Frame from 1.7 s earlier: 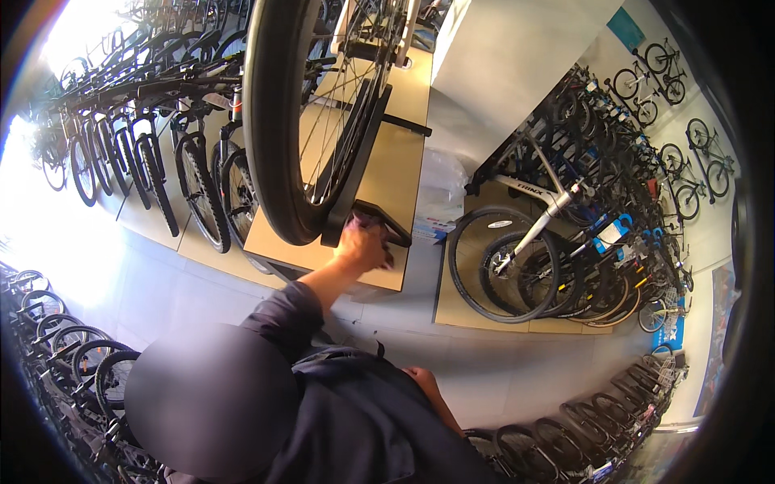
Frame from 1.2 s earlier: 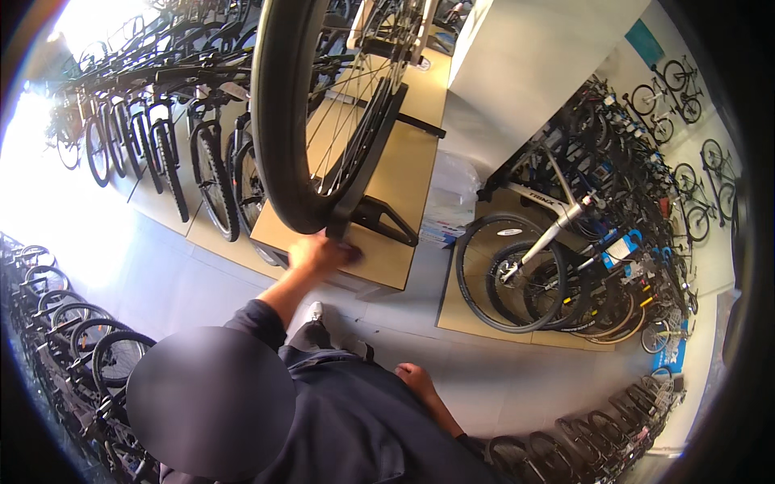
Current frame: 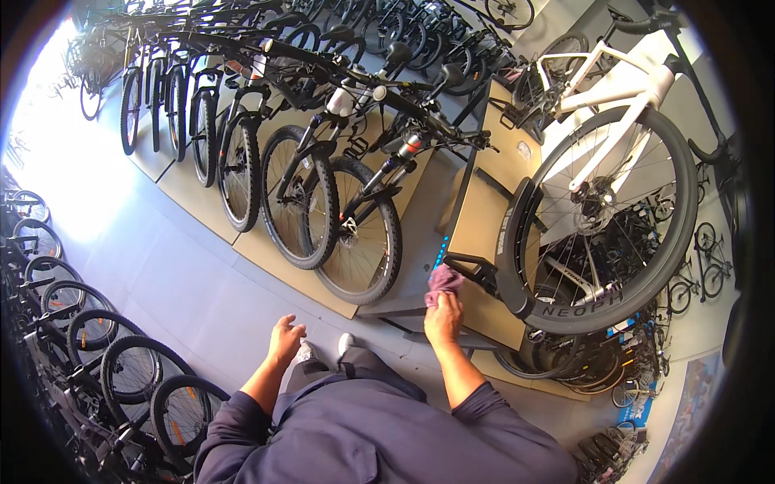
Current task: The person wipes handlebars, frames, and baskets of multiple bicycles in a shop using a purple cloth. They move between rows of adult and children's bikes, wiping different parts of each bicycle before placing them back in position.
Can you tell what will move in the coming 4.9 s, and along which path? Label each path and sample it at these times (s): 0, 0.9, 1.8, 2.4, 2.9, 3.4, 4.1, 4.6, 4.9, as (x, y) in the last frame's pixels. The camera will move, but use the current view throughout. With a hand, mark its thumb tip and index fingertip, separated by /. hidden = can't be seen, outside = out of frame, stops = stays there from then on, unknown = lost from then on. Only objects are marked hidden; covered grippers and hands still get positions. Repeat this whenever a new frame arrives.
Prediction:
purple cloth: (443, 283) (452, 131) (368, 93) (410, 98) (402, 84) (288, 58) (336, 55) (349, 59) (357, 61)
left hand: (305, 327)/(296, 315) (204, 374)/(203, 376) (183, 308)/(186, 310) (148, 304)/(145, 303) (143, 258)/(144, 260) (187, 60)/(182, 47) (211, 52)/(211, 46) (202, 52)/(203, 48) (202, 54)/(203, 49)
right hand: (431, 305)/(436, 295) (465, 128)/(468, 129) (366, 83)/(365, 78) (405, 100)/(404, 100) (405, 77)/(406, 83) (283, 58)/(282, 65) (343, 58)/(344, 61) (365, 109)/(366, 114) (358, 60)/(357, 61)

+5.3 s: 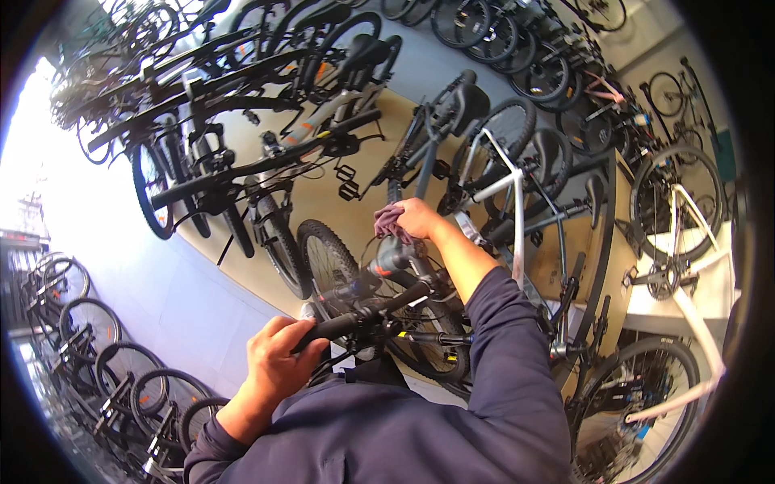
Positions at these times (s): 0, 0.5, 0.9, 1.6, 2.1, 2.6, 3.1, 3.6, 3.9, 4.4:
purple cloth: (389, 220) (260, 153) (332, 138) (299, 225) (299, 414) (236, 282) (224, 185) (215, 84) (188, 94) (149, 121)
left hand: (324, 342)/(311, 323) (289, 351)/(272, 316) (258, 392)/(254, 395) (243, 362)/(246, 361) (245, 392)/(246, 393) (213, 384)/(215, 386) (179, 372)/(181, 373) (165, 339)/(168, 339) (163, 346)/(167, 348) (115, 216)/(120, 207)
right hand: (398, 216)/(387, 213) (275, 164)/(266, 161) (335, 154)/(329, 148) (346, 225)/(328, 213) (308, 406)/(299, 402) (230, 271)/(239, 243) (218, 171)/(227, 160) (214, 76)/(226, 71) (191, 87)/(195, 85) (154, 130)/(150, 117)

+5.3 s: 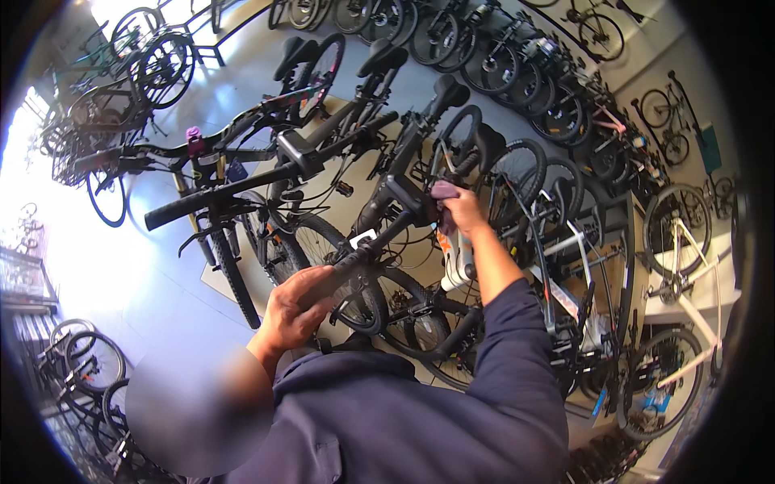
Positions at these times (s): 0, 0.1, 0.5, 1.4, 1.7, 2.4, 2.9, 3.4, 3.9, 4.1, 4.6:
purple cloth: (444, 196) (453, 197) (330, 156) (288, 180) (286, 218) (376, 258) (350, 323) (396, 225) (494, 250) (498, 267) (499, 252)
left hand: (328, 304)/(329, 272) (328, 303)/(329, 271) (330, 317)/(323, 273) (179, 215)/(167, 203) (179, 216)/(166, 202) (343, 303)/(332, 266) (332, 300)/(326, 268) (332, 299)/(325, 268) (323, 296)/(317, 267) (321, 297)/(315, 267) (316, 295)/(310, 269)
right hand: (441, 196)/(434, 186) (455, 182)/(445, 176) (341, 146)/(337, 138) (290, 174)/(279, 162) (314, 200)/(293, 189) (387, 297)/(382, 277) (358, 318)/(364, 306) (401, 238)/(404, 222) (509, 260)/(509, 252) (494, 288)/(494, 279) (510, 254)/(511, 251)

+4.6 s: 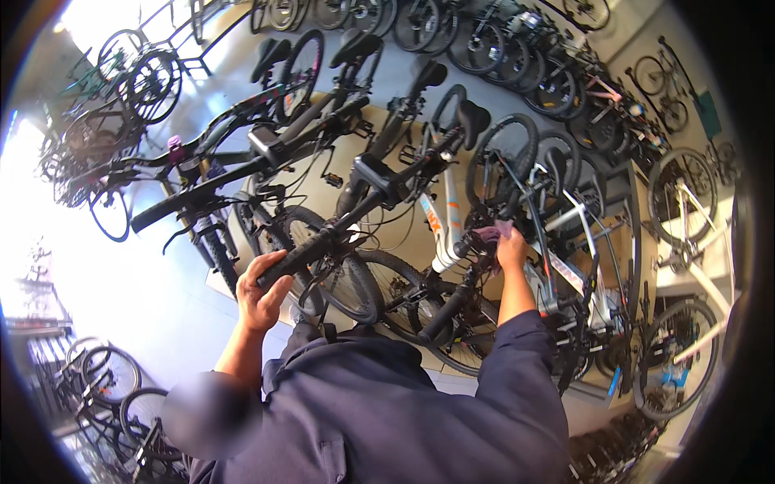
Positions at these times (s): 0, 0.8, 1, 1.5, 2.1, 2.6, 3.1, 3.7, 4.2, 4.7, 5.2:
purple cloth: (492, 231) (464, 346) (427, 358) (420, 282) (432, 269) (521, 310) (519, 313) (347, 330) (253, 316) (233, 246) (156, 295)
left hand: (289, 280)/(284, 256) (285, 314)/(279, 288) (255, 372)/(247, 365) (244, 445)/(245, 446) (280, 452)/(280, 451) (274, 434)/(273, 431) (275, 431)/(273, 427) (290, 448)/(289, 447) (259, 450)/(261, 449) (221, 430)/(224, 429) (141, 353)/(145, 351)
right hand: (503, 233)/(504, 230) (474, 348)/(484, 335) (446, 353)/(453, 341) (425, 282)/(427, 270) (434, 270)/(437, 266) (518, 325)/(522, 321) (526, 308)/(528, 310) (351, 328)/(356, 317) (253, 318)/(258, 308) (235, 254)/(240, 242) (155, 300)/(157, 291)

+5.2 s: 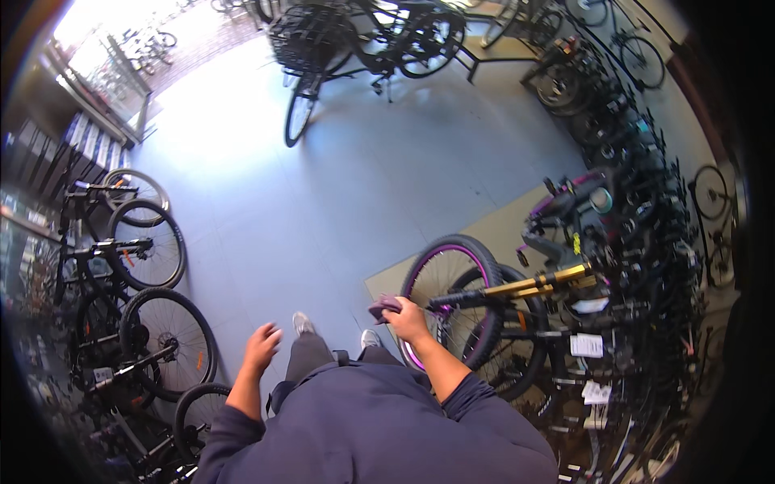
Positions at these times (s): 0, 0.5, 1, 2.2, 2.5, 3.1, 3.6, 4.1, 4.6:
purple cloth: (385, 307) (269, 230) (195, 189) (74, 154) (83, 144) (71, 205) (75, 225) (65, 219) (63, 218)
left hand: (280, 335)/(276, 326) (257, 224)/(265, 227) (187, 182)/(195, 186) (74, 155)/(73, 159) (80, 147)/(79, 150) (70, 204)/(71, 207) (78, 221)/(78, 223) (68, 215)/(66, 219) (73, 240)/(72, 245)
right hand: (383, 313)/(386, 301) (281, 222)/(283, 227) (269, 145)/(270, 148) (209, 111)/(212, 111) (189, 97)/(190, 97) (152, 102)/(156, 103) (134, 111)/(137, 111) (114, 126)/(117, 126) (87, 161)/(90, 161)

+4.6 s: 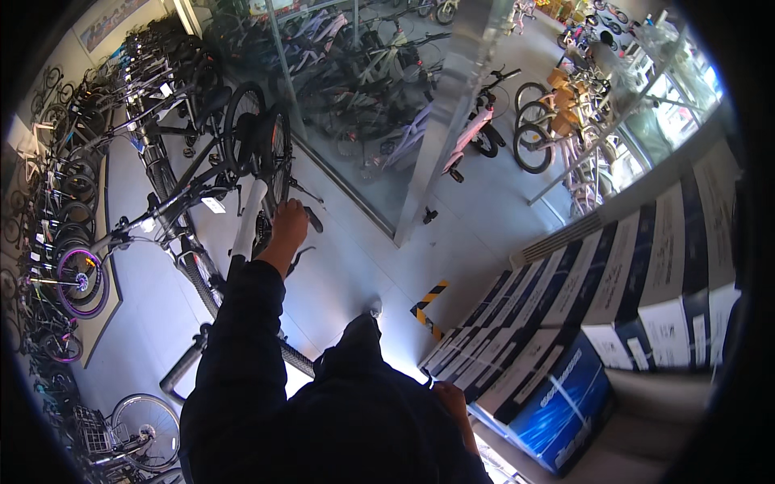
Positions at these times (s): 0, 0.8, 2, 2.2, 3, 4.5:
purple cloth: (326, 235) (379, 232) (518, 141) (479, 115) (477, 103) (437, 76)
left hand: (304, 219)/(299, 209) (381, 232)/(379, 230) (517, 132)/(518, 138) (482, 110)/(477, 115) (482, 101)/(476, 103) (444, 75)/(437, 75)
right hand: (436, 386)/(435, 386) (467, 264)/(465, 263) (534, 143)/(531, 148) (547, 155)/(545, 162) (553, 126)/(551, 132) (536, 109)/(537, 116)

